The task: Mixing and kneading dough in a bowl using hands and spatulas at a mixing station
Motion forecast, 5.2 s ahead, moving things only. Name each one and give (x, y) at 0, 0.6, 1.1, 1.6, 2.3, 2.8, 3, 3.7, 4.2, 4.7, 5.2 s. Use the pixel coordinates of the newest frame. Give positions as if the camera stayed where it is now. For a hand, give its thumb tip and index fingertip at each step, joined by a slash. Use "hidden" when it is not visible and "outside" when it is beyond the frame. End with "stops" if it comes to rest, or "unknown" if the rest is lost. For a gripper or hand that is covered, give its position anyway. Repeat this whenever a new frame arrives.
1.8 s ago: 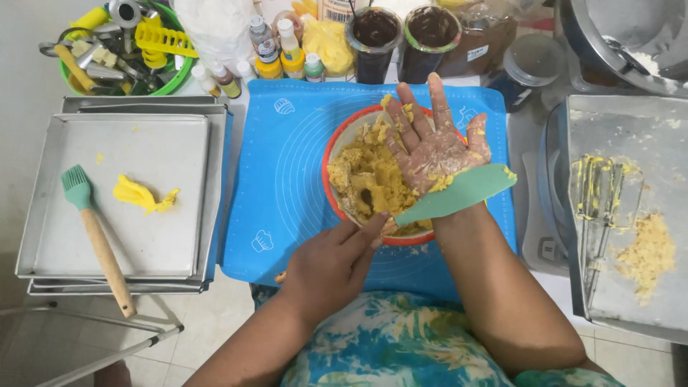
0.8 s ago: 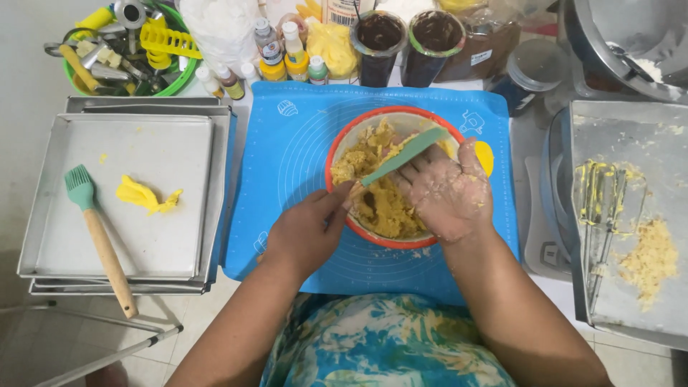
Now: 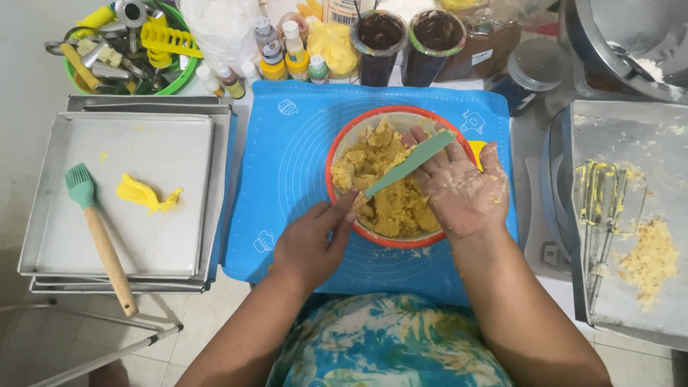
green silicone spatula with wooden handle: (362, 196) (380, 232) (395, 227) (383, 199) (344, 175) (354, 190) (347, 183) (357, 192) (307, 162) (282, 163) (284, 163)
left hand: (352, 221)/(359, 196) (366, 250)/(375, 225) (376, 242)/(389, 220) (369, 218)/(375, 208) (336, 192)/(343, 184) (335, 216)/(343, 195) (331, 209)/(333, 193) (340, 204)/(353, 193) (297, 179)/(304, 169) (276, 185)/(271, 169) (290, 188)/(274, 167)
right hand: (495, 146)/(440, 124) (495, 143)/(440, 117) (475, 141)/(424, 119) (466, 139)/(415, 123) (397, 204)/(376, 173) (397, 211)/(363, 172) (403, 220)/(378, 187) (437, 135)/(427, 124) (409, 164)/(401, 157) (382, 191)/(375, 167) (406, 183)/(380, 171)

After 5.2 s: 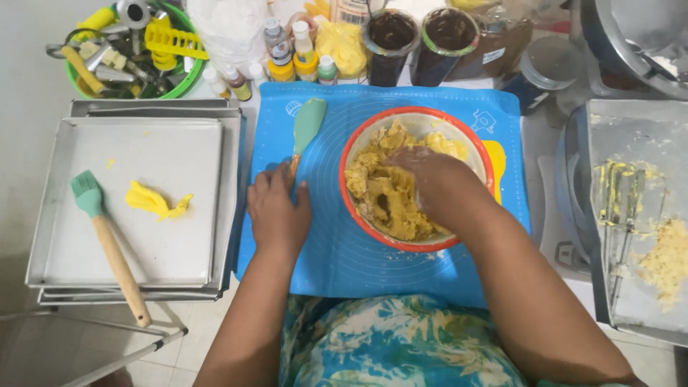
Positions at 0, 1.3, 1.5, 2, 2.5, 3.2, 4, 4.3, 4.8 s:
yellow plastic spatula: (498, 188) (494, 189) (491, 190) (514, 210) (506, 86) (520, 134) (531, 200) (529, 201) (545, 147)
orange-rimmed mixing bowl: (416, 178) (392, 170) (392, 168) (391, 170) (393, 172) stops
yellow dough: (400, 185) (397, 176) (396, 173) (384, 173) (385, 177) (387, 174) (394, 174) (395, 175) (391, 181)
left hand: (303, 187)/(286, 167) (333, 169)/(325, 156) (336, 155)/(324, 135) (341, 145)/(339, 118) (340, 143)/(343, 115) (338, 149)/(339, 119) (346, 154)/(339, 121) (344, 155)/(337, 124) (340, 170)/(336, 150)
right hand: (420, 180)/(393, 168) (489, 216)/(500, 186) (484, 211)/(502, 178) (506, 225)/(485, 173) (457, 107)/(424, 93) (486, 145)/(456, 113) (476, 215)/(485, 219) (465, 216)/(475, 215) (514, 179)/(514, 195)

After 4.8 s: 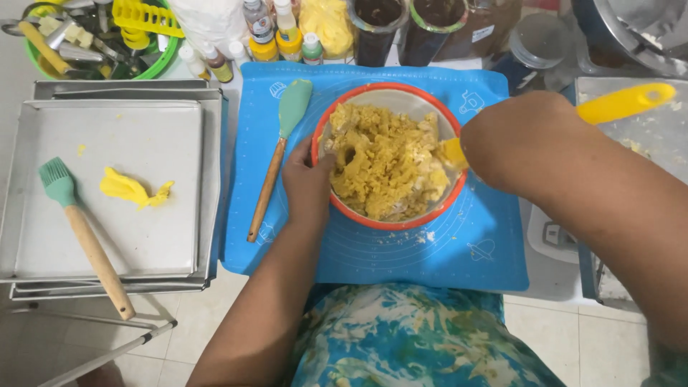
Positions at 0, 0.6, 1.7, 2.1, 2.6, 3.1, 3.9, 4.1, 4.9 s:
yellow plastic spatula: (543, 124) (444, 80) (455, 135) (449, 107) (407, 117) (395, 87) (426, 152) (449, 164) (412, 152)
left hand: (332, 152)/(328, 131) (314, 149)/(321, 134) (314, 150)/(312, 135) (315, 155)/(311, 131) (316, 156)/(312, 130) (294, 144)/(312, 132) (317, 156)/(313, 135) (315, 157)/(308, 136) (422, 180)/(429, 185)
right hand: (512, 158)/(510, 174) (424, 86)/(394, 85) (434, 156)/(413, 135) (432, 118)/(413, 102) (395, 121)/(357, 118) (375, 111)/(340, 120) (405, 162)/(390, 155) (426, 179)/(404, 160) (410, 135)/(415, 123)

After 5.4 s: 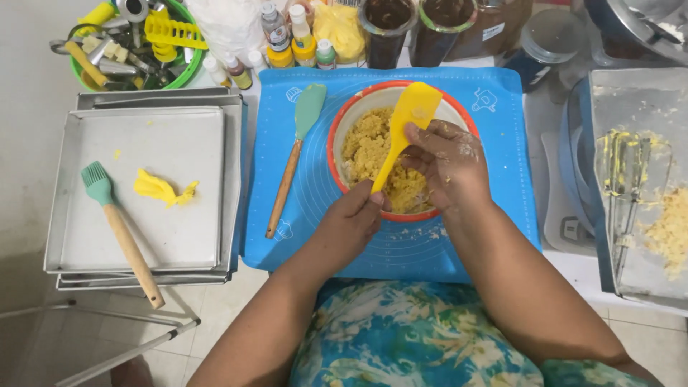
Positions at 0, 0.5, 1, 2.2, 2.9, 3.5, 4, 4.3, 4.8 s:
yellow plastic spatula: (385, 172) (372, 193) (393, 182) (273, 150) (269, 155) stops
orange-rimmed mixing bowl: (403, 151) (403, 151) (403, 151) (403, 151) (402, 149) (404, 152) (405, 170) stops
yellow dough: (385, 158) (385, 158) (385, 158) (385, 158) (383, 155) (383, 156) (390, 175) stops
left hand: (379, 191)/(389, 209) (357, 214)/(370, 233) (387, 197)/(389, 210) (294, 166)/(275, 151) (333, 138)/(328, 125) (345, 124)/(344, 110) (326, 103)/(334, 104) (304, 127)/(324, 123) (344, 146)/(330, 134)
right hand: (405, 120)/(423, 139) (426, 115)/(430, 119) (401, 148)/(413, 118) (433, 145)/(434, 128) (399, 166)/(409, 161) (390, 169)/(408, 135) (414, 145)/(419, 144) (383, 144)/(365, 121) (406, 143)/(390, 131)

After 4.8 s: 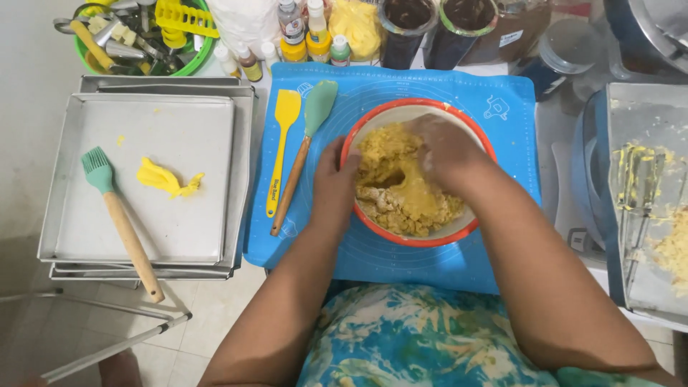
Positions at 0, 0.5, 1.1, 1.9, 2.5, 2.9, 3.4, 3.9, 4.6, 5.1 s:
orange-rimmed mixing bowl: (418, 172) (417, 174) (417, 169) (422, 162) (424, 163) (431, 169) (436, 167) (440, 169) (428, 170) (432, 178)
yellow dough: (406, 181) (407, 179) (404, 179) (413, 175) (405, 171) (419, 183) (423, 178) (419, 182) (418, 181) (422, 191)
left hand: (360, 150)/(344, 136) (354, 150)/(351, 131) (356, 138)/(356, 121) (360, 135)/(357, 118) (365, 133)/(364, 113) (389, 127)/(395, 100) (390, 124)/(396, 99) (403, 126)/(406, 100) (414, 115)/(428, 86) (420, 116)/(432, 96)
right hand: (420, 150)/(403, 137) (408, 124)/(409, 138) (389, 154)/(411, 149) (438, 208)/(438, 205) (428, 199)/(435, 197) (432, 142)/(414, 122) (399, 210)/(407, 167) (423, 172)/(410, 148) (433, 130)/(419, 127) (385, 160)/(383, 158)

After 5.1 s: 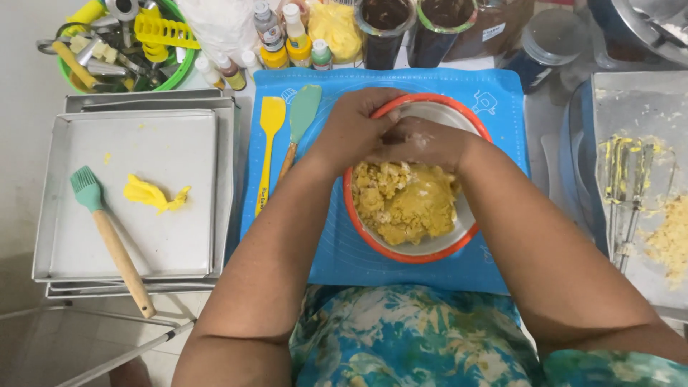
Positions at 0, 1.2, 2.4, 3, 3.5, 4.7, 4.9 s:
yellow dough: (403, 193) (394, 182) (392, 178) (389, 178) (399, 178) (392, 181) (393, 180)
left hand: (401, 116)/(412, 95) (380, 115)/(383, 97) (335, 167)/(334, 159) (339, 158)/(343, 142) (373, 131)/(371, 110) (355, 123)/(353, 114) (356, 125)/(354, 115)
right hand: (368, 162)/(368, 159) (415, 207)/(412, 163) (418, 226)/(413, 145) (402, 186)/(410, 155) (442, 127)/(436, 139) (415, 213)/(414, 176) (414, 209)/(408, 192)

